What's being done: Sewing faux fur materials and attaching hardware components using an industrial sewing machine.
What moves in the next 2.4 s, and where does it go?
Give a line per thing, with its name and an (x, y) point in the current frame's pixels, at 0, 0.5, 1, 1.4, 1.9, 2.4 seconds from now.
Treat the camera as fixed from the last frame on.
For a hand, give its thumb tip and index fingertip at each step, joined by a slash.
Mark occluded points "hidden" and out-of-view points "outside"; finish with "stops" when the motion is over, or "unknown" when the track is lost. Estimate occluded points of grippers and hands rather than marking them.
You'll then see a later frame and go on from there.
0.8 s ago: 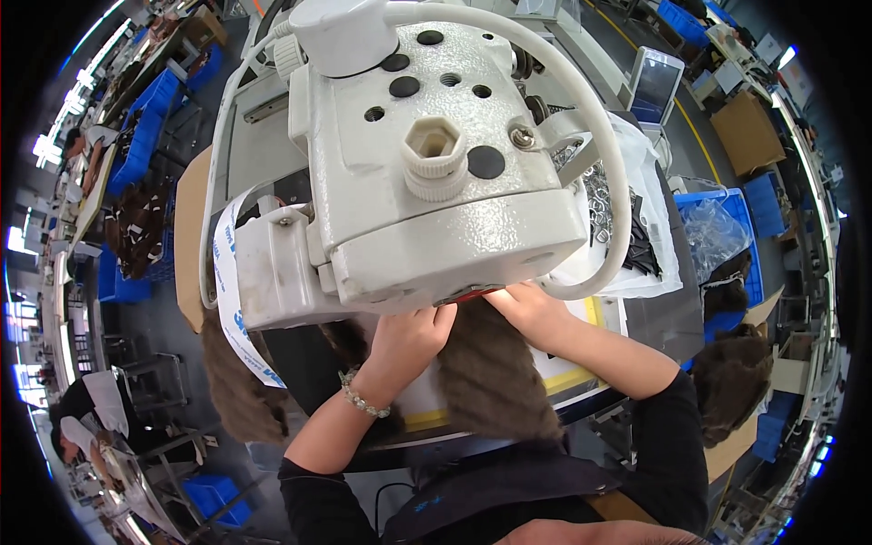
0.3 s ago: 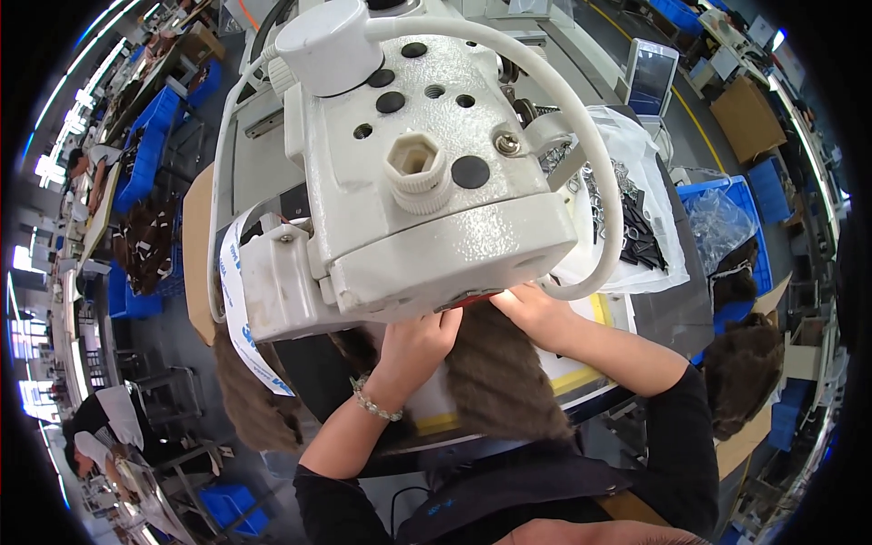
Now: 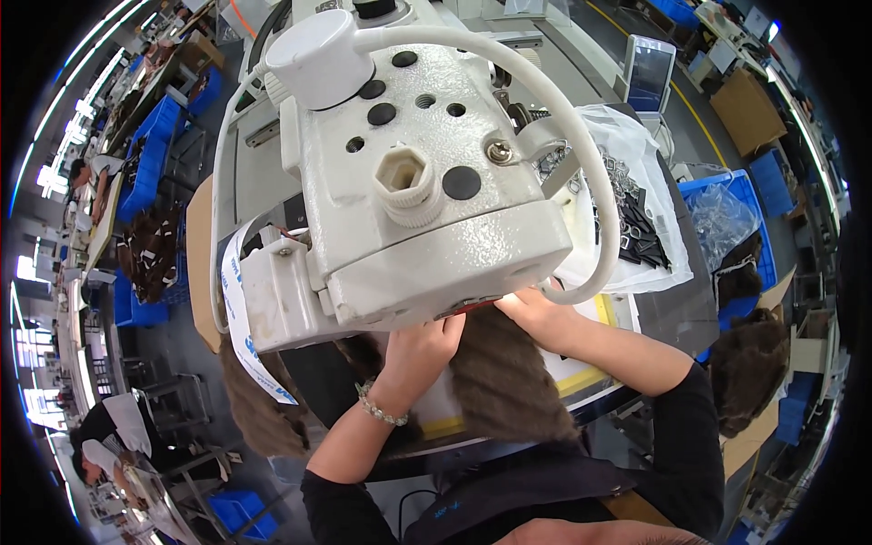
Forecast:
left hand: (446, 318)/(446, 320) (444, 319)/(444, 321) (440, 321)/(441, 321) (467, 391)/(479, 331) (484, 410)/(513, 345) (495, 369)/(492, 335)
right hand: (505, 305)/(498, 297) (507, 301)/(500, 296) (506, 306)/(506, 300) (523, 384)/(489, 373) (549, 430)/(499, 418) (634, 216)/(637, 207)

